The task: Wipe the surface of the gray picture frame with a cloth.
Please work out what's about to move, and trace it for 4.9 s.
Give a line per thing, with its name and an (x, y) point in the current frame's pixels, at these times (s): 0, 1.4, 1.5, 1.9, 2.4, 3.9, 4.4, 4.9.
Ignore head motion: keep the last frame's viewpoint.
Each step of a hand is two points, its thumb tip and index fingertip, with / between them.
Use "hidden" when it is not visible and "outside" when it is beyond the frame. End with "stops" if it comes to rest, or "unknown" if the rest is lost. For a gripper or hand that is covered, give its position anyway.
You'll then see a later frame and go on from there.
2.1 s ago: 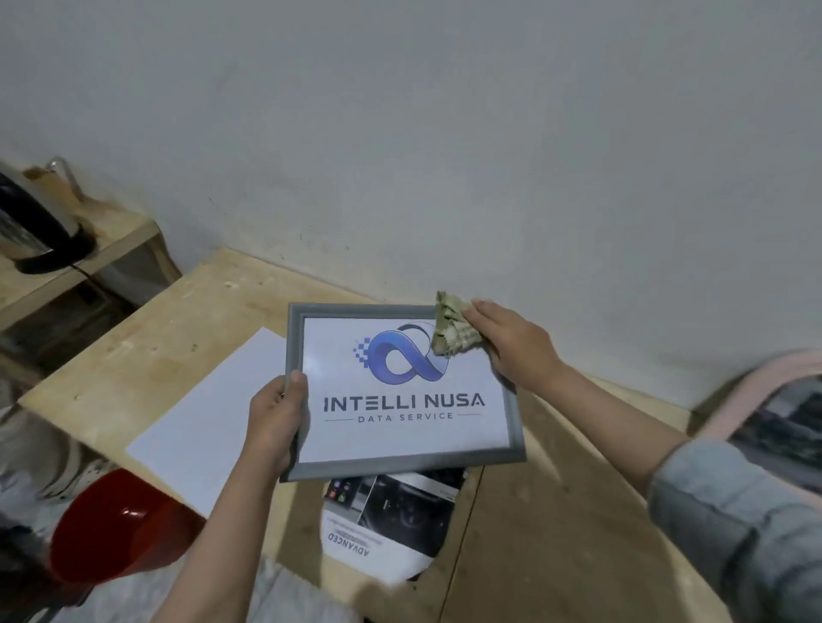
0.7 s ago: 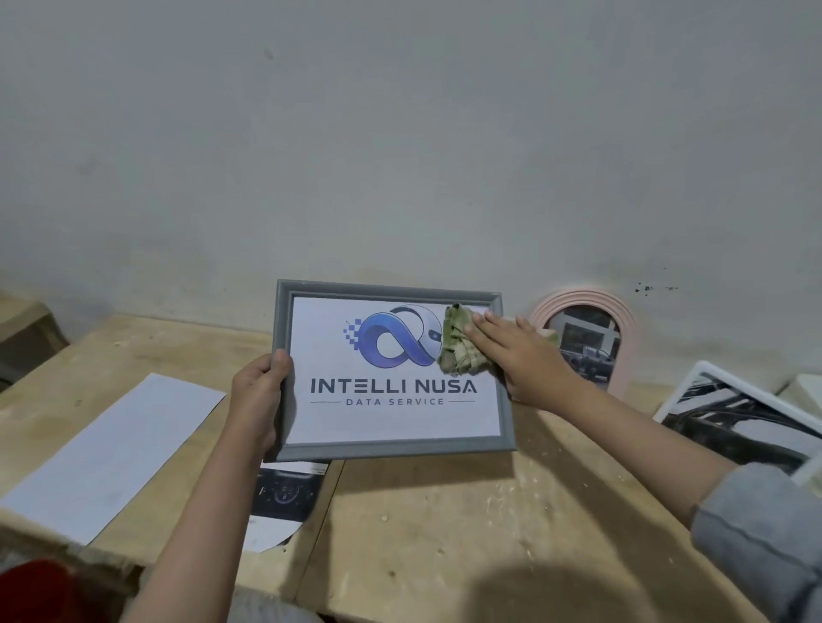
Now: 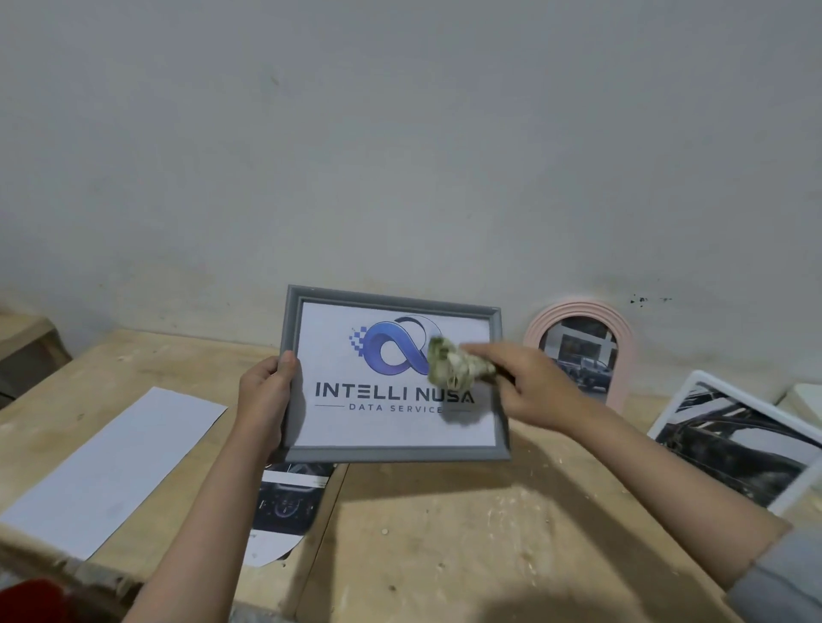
gray picture frame with logo: (394, 376) (411, 385) (406, 386) (390, 382) (439, 397) (411, 398) (461, 424) (460, 417)
green checked cloth: (453, 366) (435, 350) (425, 389) (424, 518) (410, 340) (367, 525) (369, 349) (338, 509)
left hand: (293, 352)/(302, 365) (300, 352)/(318, 361) (294, 357)/(313, 365) (285, 363)/(299, 380) (327, 358)/(344, 370) (302, 366)/(318, 379) (340, 369)/(358, 380) (338, 368)/(344, 392)
right hand: (498, 375)/(462, 347) (476, 377)/(446, 330) (471, 413)/(433, 366) (449, 491)/(419, 482) (459, 360)/(421, 315) (413, 505)/(366, 492) (424, 374)/(381, 323) (407, 505)/(342, 482)

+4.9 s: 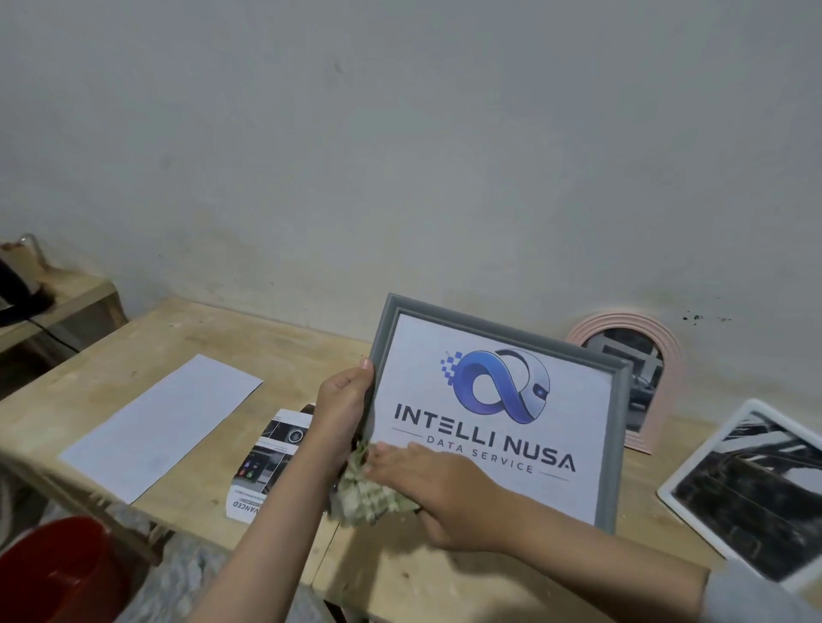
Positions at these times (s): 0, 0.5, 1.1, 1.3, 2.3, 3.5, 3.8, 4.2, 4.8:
gray picture frame with logo: (492, 416) (501, 441) (488, 405) (480, 401) (428, 385) (395, 354) (391, 347) (417, 345) (420, 346)
green checked cloth: (365, 491) (413, 337) (381, 497) (411, 432) (479, 317) (498, 367) (514, 383) (511, 357) (409, 439)
left hand: (376, 354)/(379, 378) (386, 361)/(401, 387) (374, 353)/(381, 380) (370, 354)/(379, 382) (308, 358)/(328, 378) (291, 343)/(305, 365) (296, 342)/(301, 378) (322, 352)/(344, 379) (334, 375)/(360, 389)
right hand: (432, 496)/(370, 465) (474, 361)/(430, 312) (439, 491)/(384, 469) (444, 424)/(417, 413) (519, 339)/(489, 305) (538, 416)/(503, 365) (550, 406)/(519, 362) (531, 398)/(516, 348) (452, 476)/(409, 429)

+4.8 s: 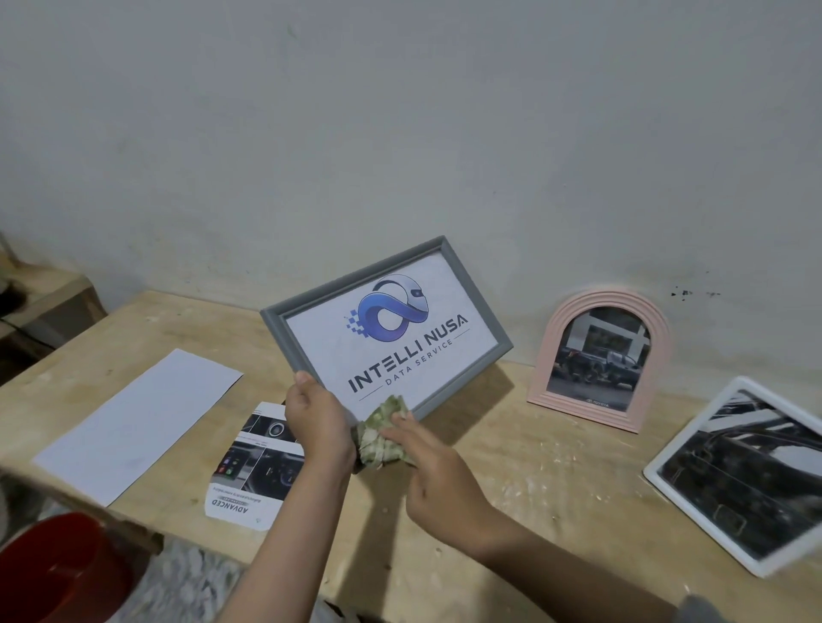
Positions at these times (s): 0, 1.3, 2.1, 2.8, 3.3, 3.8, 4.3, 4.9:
gray picture frame with logo: (390, 337) (460, 394) (386, 360) (206, 359) (176, 364) (207, 344) (346, 328) (437, 317)
green checked cloth: (379, 435) (342, 356) (328, 470) (346, 370) (337, 346) (352, 348) (342, 347) (331, 345)
left hand: (299, 371)/(328, 385) (327, 379)/(359, 377) (290, 387)/(325, 389) (121, 381)/(137, 390) (91, 366)/(107, 373) (133, 343)/(150, 344) (278, 310)/(285, 318) (369, 301)/(373, 312)
right hand: (425, 471)/(378, 426) (390, 400)/(348, 346) (376, 469)/(328, 455) (344, 359)/(334, 341) (332, 338)/(321, 331) (327, 319)/(329, 317) (441, 330)/(451, 321) (518, 335)/(534, 324)

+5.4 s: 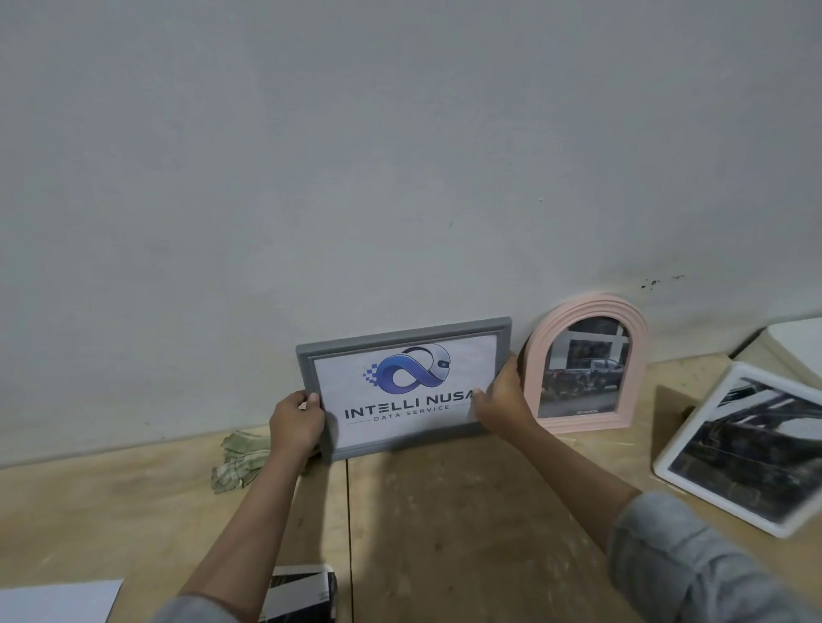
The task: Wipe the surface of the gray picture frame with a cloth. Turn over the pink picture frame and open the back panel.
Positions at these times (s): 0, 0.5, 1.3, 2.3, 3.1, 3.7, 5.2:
gray picture frame with logo: (406, 388) (404, 387) (422, 395) stops
pink arched picture frame: (586, 365) (586, 365) (561, 366) (535, 539) (507, 586) (489, 611) outside
brown arched back panel: hidden hidden hidden (539, 538) (504, 577) (482, 599) (694, 609)
car photo with white reverse: (586, 367) (586, 367) (576, 368) hidden hidden hidden (508, 615)
left hand: (311, 394)/(313, 397) (341, 424)/(319, 429) (569, 349)/(541, 336) (467, 534)/(474, 504) (428, 564)/(434, 548) (387, 604)/outside outside/(637, 564)
right hand: (472, 393)/(501, 351) (490, 404)/(507, 371) (622, 369)/(645, 335) (626, 587)/(612, 532) (585, 579)/(587, 543) (559, 611)/(562, 563) outside/(788, 619)

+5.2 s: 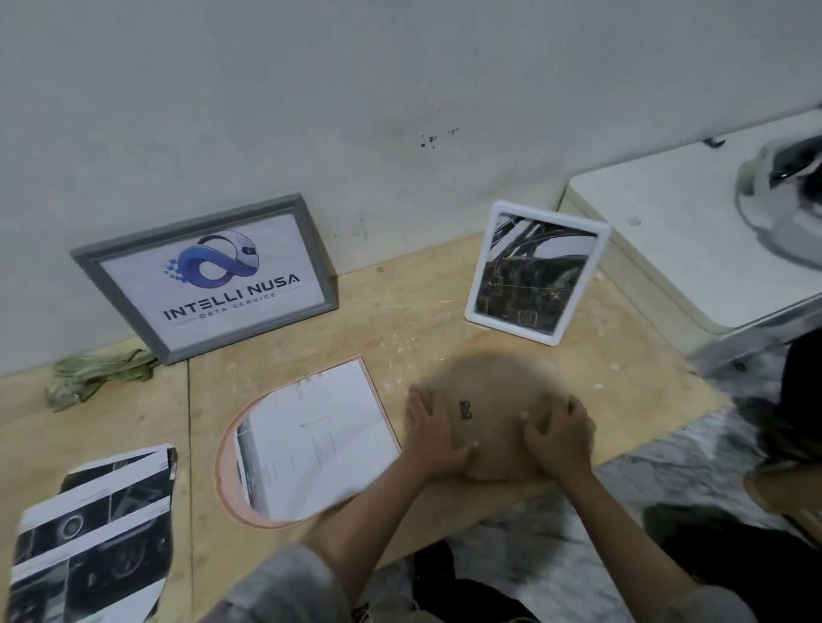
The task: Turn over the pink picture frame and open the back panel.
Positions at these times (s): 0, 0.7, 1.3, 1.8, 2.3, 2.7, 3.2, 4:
car photo with white reverse: (316, 441) (325, 439) (309, 444) (310, 443) (305, 441) (287, 434) (19, 547) outside
left hand: (485, 444)/(435, 387) (358, 439)/(330, 419) (275, 466)/(252, 458) (275, 468)/(253, 452) (280, 475)/(253, 461) (211, 481)/(208, 472) outside outside
right hand: (519, 415)/(549, 402) (413, 431)/(418, 403) (351, 461)/(363, 420) (349, 464)/(358, 422) (356, 415)/(355, 407) (343, 398)/(342, 390) (81, 472)/(74, 462) outside

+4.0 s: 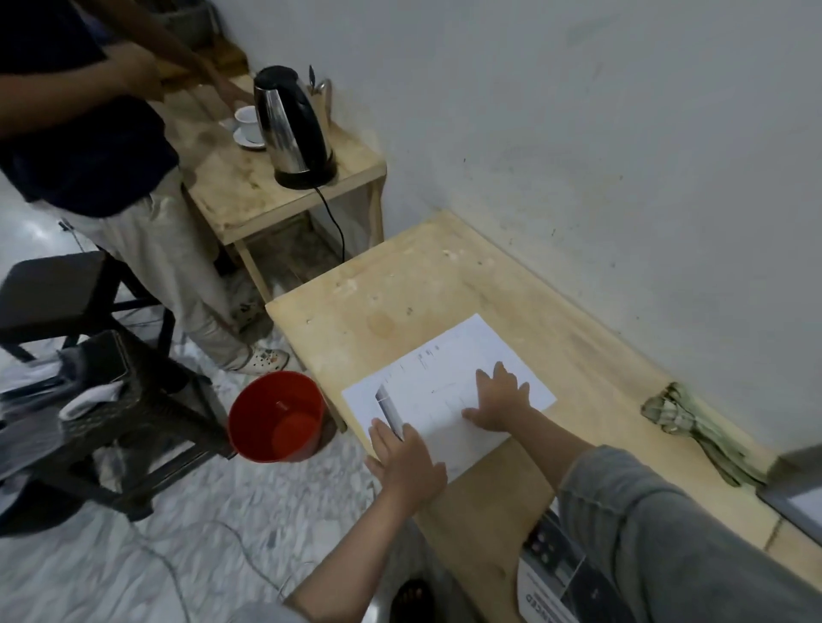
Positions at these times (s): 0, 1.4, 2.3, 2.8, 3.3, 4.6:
arched car brochure cutout: (559, 578) (602, 582) outside outside outside outside
left hand: (441, 460)/(407, 430) outside/(523, 582) outside outside outside outside
right hand: (461, 407)/(481, 371) (630, 609)/(659, 532) outside outside outside outside

